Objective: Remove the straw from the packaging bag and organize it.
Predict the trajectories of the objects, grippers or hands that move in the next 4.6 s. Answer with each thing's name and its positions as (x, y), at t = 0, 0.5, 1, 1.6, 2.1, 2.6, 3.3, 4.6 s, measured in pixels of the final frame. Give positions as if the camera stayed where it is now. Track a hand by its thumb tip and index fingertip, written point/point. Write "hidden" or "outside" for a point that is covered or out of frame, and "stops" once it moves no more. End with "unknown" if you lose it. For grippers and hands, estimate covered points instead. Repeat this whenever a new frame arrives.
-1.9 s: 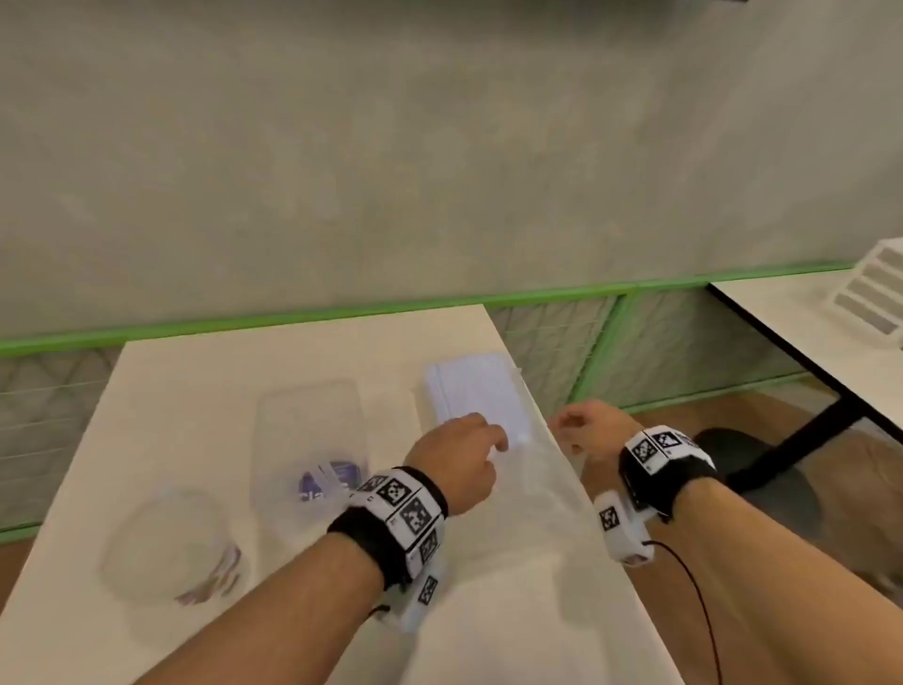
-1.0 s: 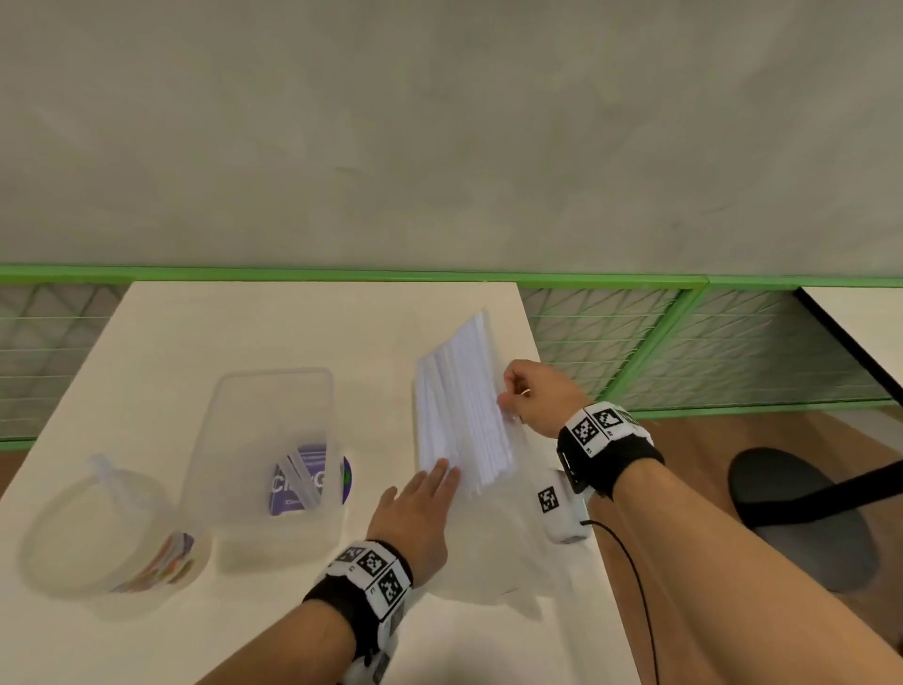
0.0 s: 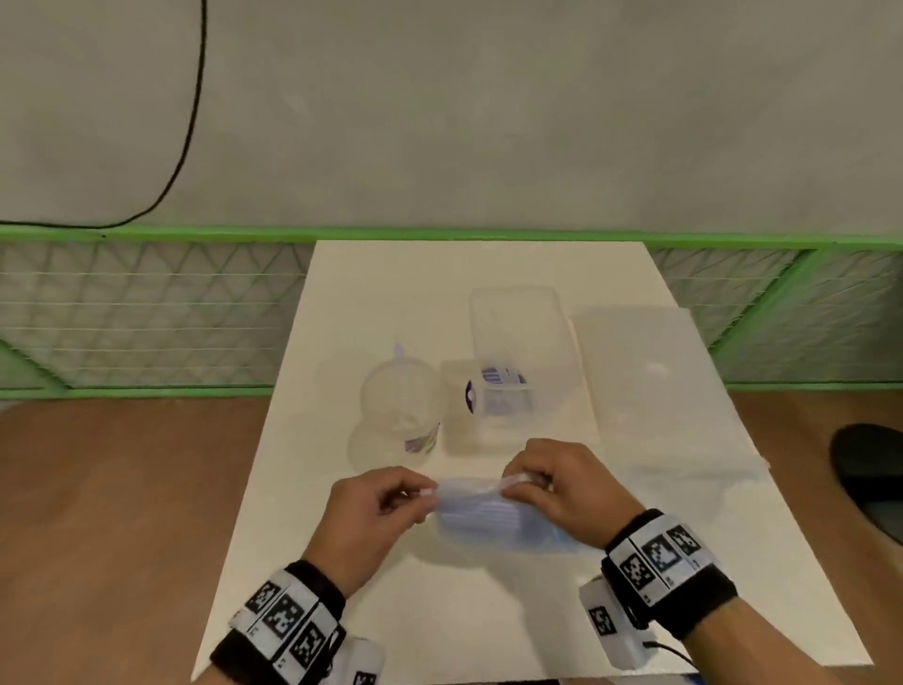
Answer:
clear plastic bag of wrapped straws: (494, 518) (508, 508) (484, 514) (502, 521) (517, 521) (512, 520) (524, 510) (534, 521)
left hand: (433, 506)/(436, 496) (384, 521)/(391, 520) (367, 498)/(373, 500) (435, 503)/(435, 485) (456, 509)/(448, 535) (414, 567)/(443, 468) (438, 541)/(453, 450) (431, 537)/(462, 505)
right hand: (505, 491)/(506, 492) (390, 515)/(392, 504) (590, 463)/(593, 465) (594, 477)/(600, 505) (592, 532)/(583, 447) (644, 550)/(582, 464) (620, 525)/(572, 443) (642, 531)/(602, 502)

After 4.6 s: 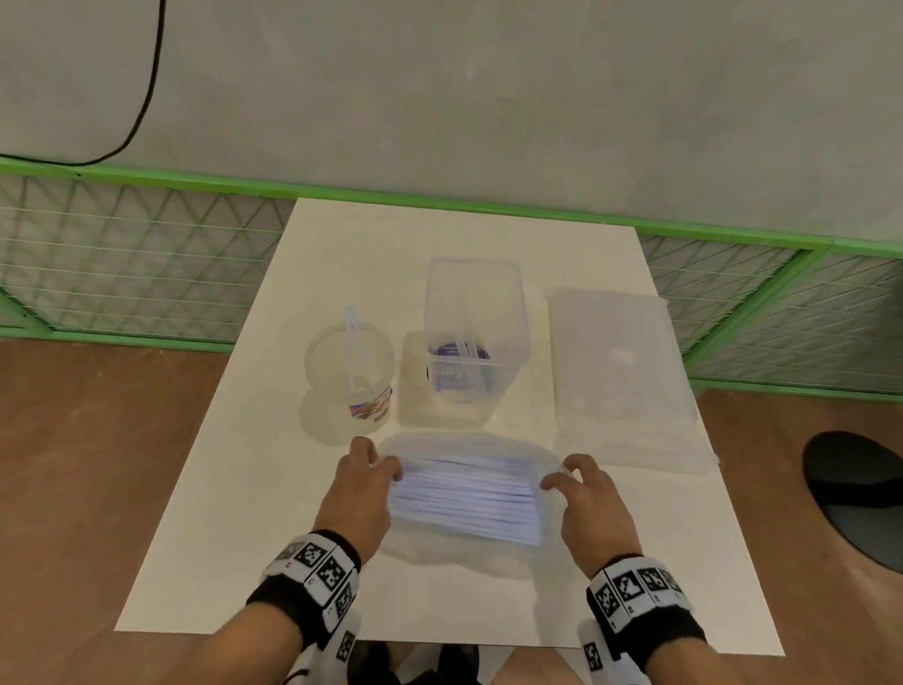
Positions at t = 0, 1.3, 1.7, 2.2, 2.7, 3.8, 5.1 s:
clear plastic bag of wrapped straws: (466, 494) (473, 479) (477, 477) (468, 491) (467, 496) (459, 488) (455, 499)
left hand: (365, 502)/(401, 474) (394, 480)/(418, 409) (393, 487)/(414, 411) (370, 512)/(396, 425) (361, 533)/(400, 453) (362, 535)/(381, 453) (359, 537)/(371, 449)
right hand: (577, 513)/(542, 482) (554, 493)/(536, 436) (564, 492)/(545, 432) (570, 517)/(544, 460) (569, 542)/(558, 472) (444, 572)/(419, 542) (434, 588)/(427, 573)

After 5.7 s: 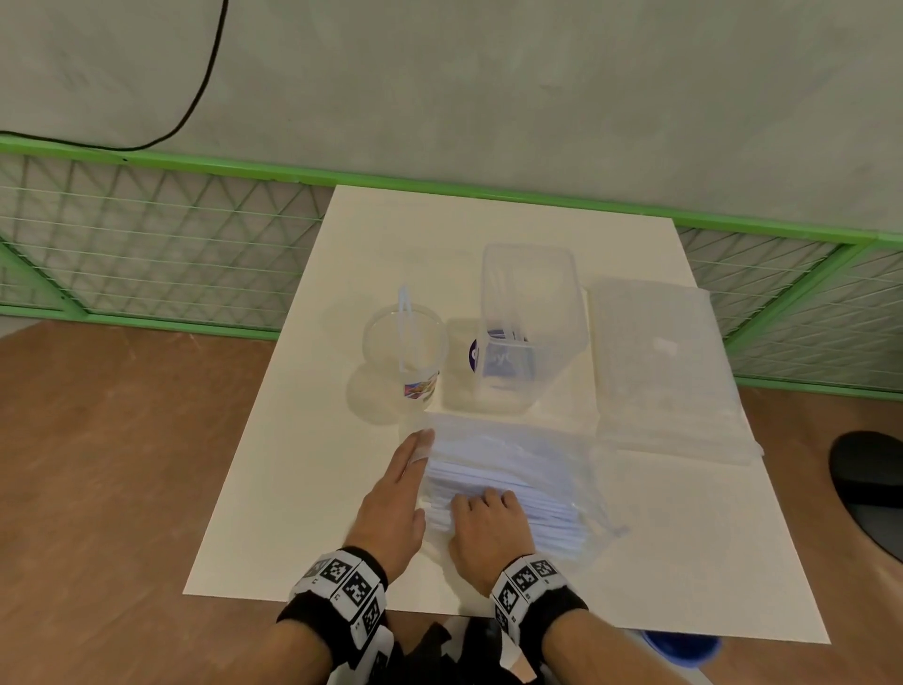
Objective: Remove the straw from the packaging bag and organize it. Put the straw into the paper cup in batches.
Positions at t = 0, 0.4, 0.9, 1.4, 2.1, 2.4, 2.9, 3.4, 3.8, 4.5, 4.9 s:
clear plastic bag of wrapped straws: (508, 480) (497, 478) (496, 485) (491, 484) (506, 478) (504, 478) (501, 460) (501, 465) (501, 465) (503, 462) (499, 457)
bunch of pale blue wrapped straws: hidden (529, 479) (520, 448) (423, 302) (396, 333) stops
left hand: (418, 513)/(428, 430) (417, 508)/(424, 425) (414, 503)/(425, 424) (408, 501)/(424, 422) (406, 489)/(435, 421) (398, 499)/(429, 427) (405, 494)/(419, 421) (404, 497)/(422, 424) (406, 496)/(424, 422) (405, 495)/(427, 422) (400, 487)/(419, 417)
right hand: (461, 542)/(469, 528) (494, 455)/(492, 490) (502, 428)/(511, 444) (401, 260)/(408, 259) (474, 523)/(451, 501) (489, 576)/(472, 535) (495, 542)/(482, 512) (492, 544)/(482, 529) (485, 548)/(476, 528) (480, 508)/(467, 490) (478, 494)/(490, 503)

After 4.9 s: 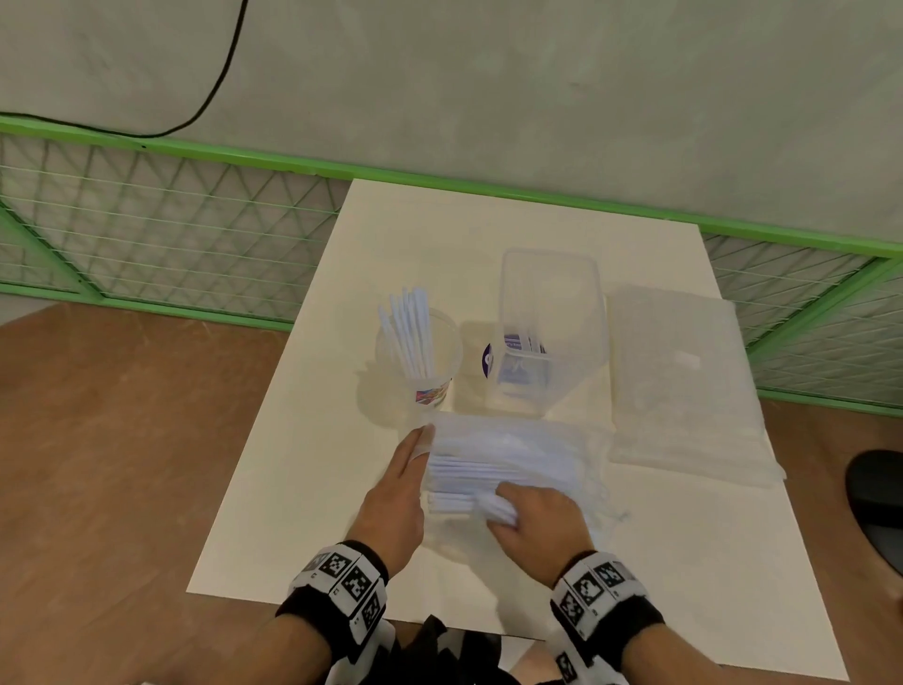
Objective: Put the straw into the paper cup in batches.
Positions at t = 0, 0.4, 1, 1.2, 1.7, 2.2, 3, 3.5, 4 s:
bunch of pale blue wrapped straws: (519, 514) (541, 498) (477, 248) (416, 333) hidden hidden hidden hidden hidden
left hand: (408, 495)/(430, 425) (412, 491)/(432, 421) (410, 488)/(432, 419) (406, 489)/(430, 419) (414, 503)/(442, 424) (412, 512)/(434, 433) stops
right hand: (488, 509)/(499, 517) (510, 499)/(534, 523) (439, 250)/(440, 259) (435, 247)/(450, 223) (484, 494)/(460, 479) (503, 566)/(486, 527) (498, 570)/(483, 534) (494, 569)/(479, 535) (481, 529)/(481, 502)

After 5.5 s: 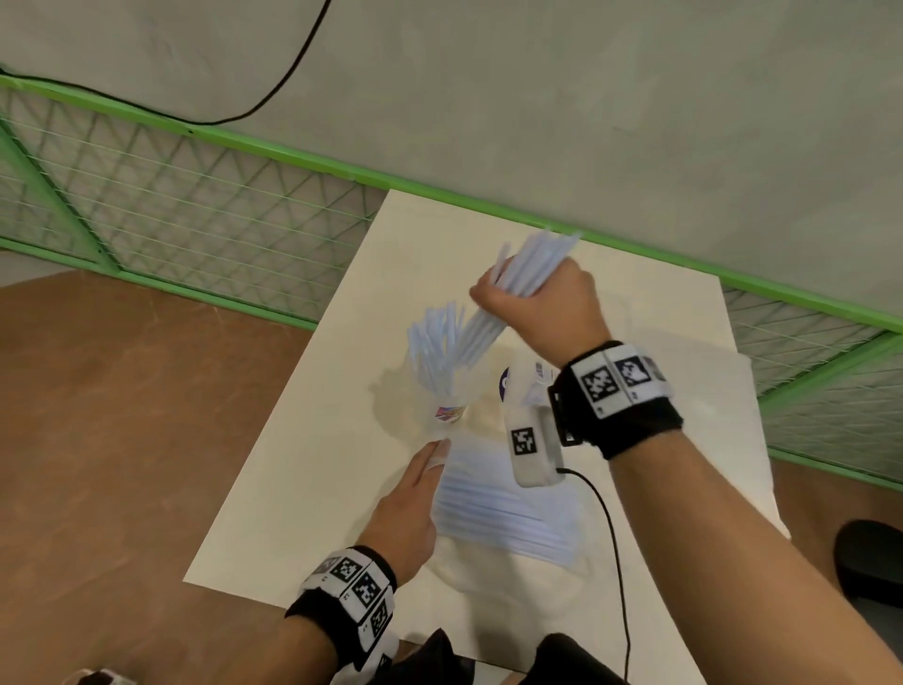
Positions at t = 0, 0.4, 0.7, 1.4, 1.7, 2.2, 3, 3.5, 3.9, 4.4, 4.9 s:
clear plastic bag of wrapped straws: (508, 510) (507, 506) (521, 497) (520, 502) (520, 501) (521, 499) (522, 495) (522, 496) (521, 501) (514, 498) (505, 514)
bunch of pale blue wrapped straws: hidden hidden hidden hidden hidden hidden hidden (509, 543) (517, 550) (534, 523) (544, 281)
left hand: (422, 512)/(449, 440) (419, 513)/(448, 437) (421, 522)/(454, 446) (417, 532)/(449, 452) (417, 533)/(449, 453) (414, 532)/(447, 452) (414, 531)/(449, 450) (414, 530)/(449, 449) (415, 527)/(449, 448) (416, 521)/(445, 446) (416, 516)/(446, 441)
right hand: (479, 288)/(488, 291) (531, 305)/(519, 286) (483, 521)/(460, 507) (500, 595)/(485, 552) (498, 595)/(486, 546) (493, 569)/(483, 531) (491, 522)/(478, 488) (480, 538)/(480, 507) (482, 544)/(481, 522) (499, 515)/(527, 544) (510, 267)/(509, 280)

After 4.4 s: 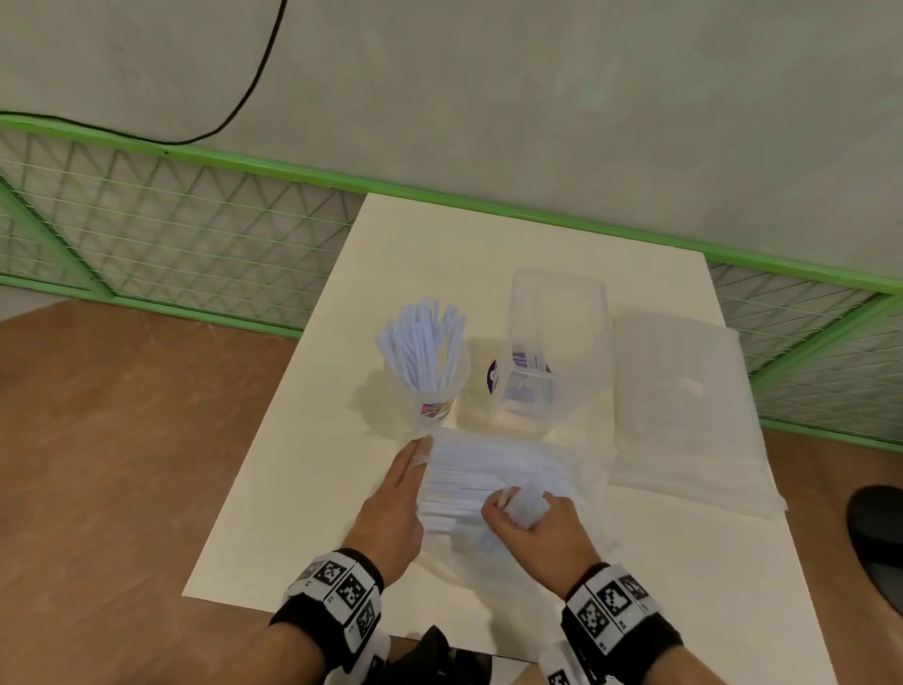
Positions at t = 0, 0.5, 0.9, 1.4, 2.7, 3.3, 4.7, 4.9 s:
clear plastic bag of wrapped straws: (502, 489) (494, 505) (488, 513) (476, 518) (474, 505) stops
bunch of pale blue wrapped straws: (522, 511) (504, 269) hidden hidden hidden hidden hidden hidden
left hand: (407, 519)/(431, 442) (406, 514)/(431, 438) (405, 503)/(426, 430) (396, 508)/(422, 434) (390, 516)/(415, 435) stops
right hand: (487, 506)/(516, 532) (469, 258)/(470, 272) (454, 292)/(454, 275) (381, 373)/(444, 289) (391, 326)/(397, 291) (405, 313)/(411, 310) (403, 310)/(406, 312) (414, 325)/(401, 317)

